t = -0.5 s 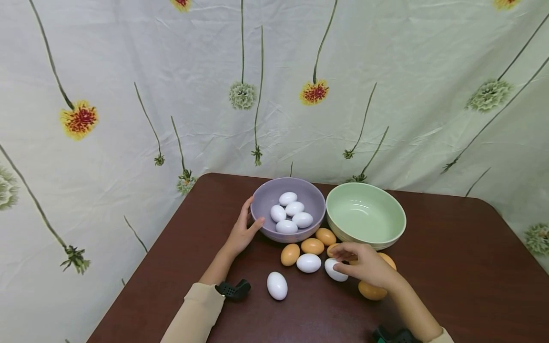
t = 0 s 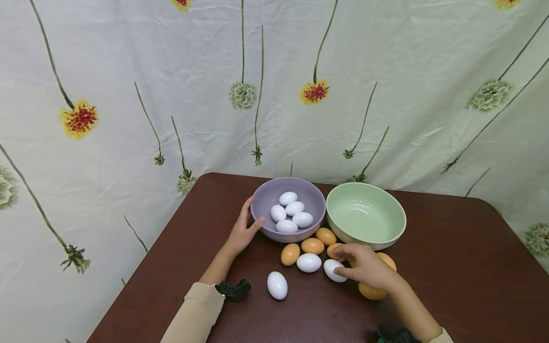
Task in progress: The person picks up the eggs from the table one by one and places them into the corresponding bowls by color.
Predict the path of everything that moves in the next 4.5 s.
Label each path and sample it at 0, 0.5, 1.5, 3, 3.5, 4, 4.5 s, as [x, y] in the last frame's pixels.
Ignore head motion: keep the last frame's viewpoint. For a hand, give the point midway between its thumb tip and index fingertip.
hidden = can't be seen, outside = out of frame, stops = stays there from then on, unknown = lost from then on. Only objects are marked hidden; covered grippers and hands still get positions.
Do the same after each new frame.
white egg: [335, 271] [331, 277] [328, 282] [318, 243] [313, 232] [307, 221] [299, 213]
right hand: [321, 262] [315, 276] [312, 283] [303, 241] [300, 230] [295, 219] [287, 210]

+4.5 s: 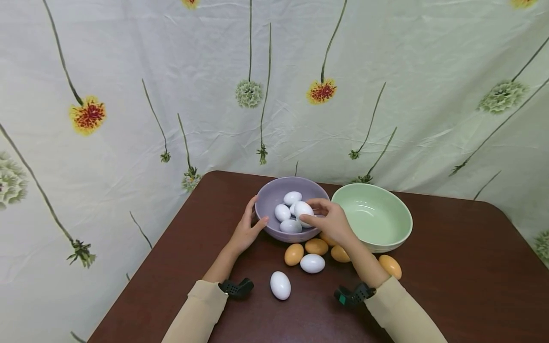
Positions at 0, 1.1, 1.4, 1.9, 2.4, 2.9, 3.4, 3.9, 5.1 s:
white egg: [304, 213] [293, 203] [293, 208] [291, 211] [291, 213] stops
right hand: [292, 210] [281, 200] [280, 204] [277, 209] [277, 212] [276, 213] [278, 216] [279, 216] [279, 204]

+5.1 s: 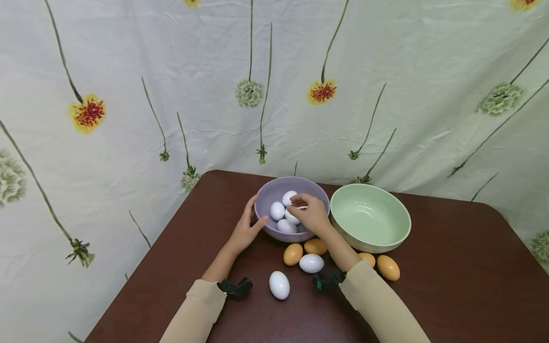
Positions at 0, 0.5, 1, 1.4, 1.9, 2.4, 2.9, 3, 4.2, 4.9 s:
white egg: [279, 285] [279, 285] [279, 285] [279, 285] [279, 285] [279, 285] [279, 288] [279, 287] [279, 273] [282, 249]
right hand: [279, 204] [273, 210] [265, 225] [260, 248] [258, 276] [261, 286] [263, 288] [263, 289] [264, 273] [268, 248]

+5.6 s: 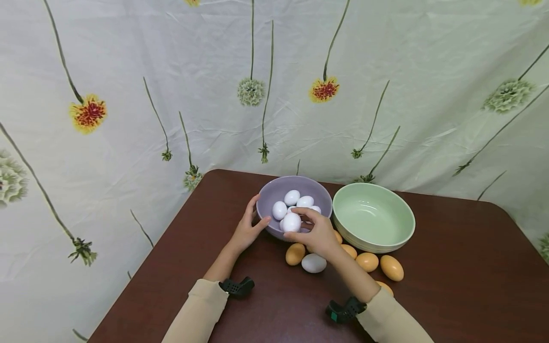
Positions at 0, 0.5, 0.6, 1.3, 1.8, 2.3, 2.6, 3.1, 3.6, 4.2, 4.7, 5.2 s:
white egg: [292, 224] [299, 215] [300, 214] [300, 219] [300, 223] stops
right hand: [277, 222] [284, 212] [284, 211] [284, 218] [284, 223] [284, 227] [283, 226] [282, 222] [284, 214] [288, 209] [291, 214] [296, 222]

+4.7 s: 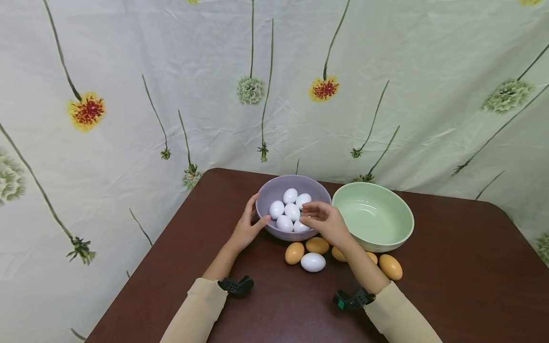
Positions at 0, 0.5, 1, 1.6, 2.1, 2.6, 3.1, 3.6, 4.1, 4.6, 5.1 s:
white egg: [313, 262] [313, 262] [313, 262] [313, 262] [313, 266] [311, 270] [310, 271] [311, 266] [309, 252] [305, 238] [297, 220]
right hand: [291, 213] [295, 221] [299, 237] [297, 251] [295, 258] [294, 266] [294, 269] [296, 263] [295, 249] [290, 235] [283, 217]

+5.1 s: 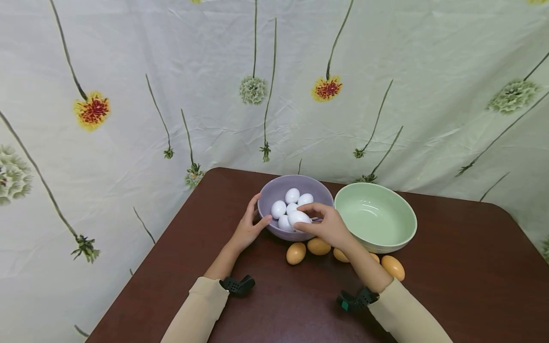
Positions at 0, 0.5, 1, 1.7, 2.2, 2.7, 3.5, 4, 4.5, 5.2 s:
white egg: [299, 220] [296, 210] [295, 208] [294, 213] [293, 216] [293, 221] stops
right hand: [285, 217] [281, 207] [280, 203] [278, 210] [278, 215] [279, 222] [278, 214] [283, 201] [293, 197] [330, 196]

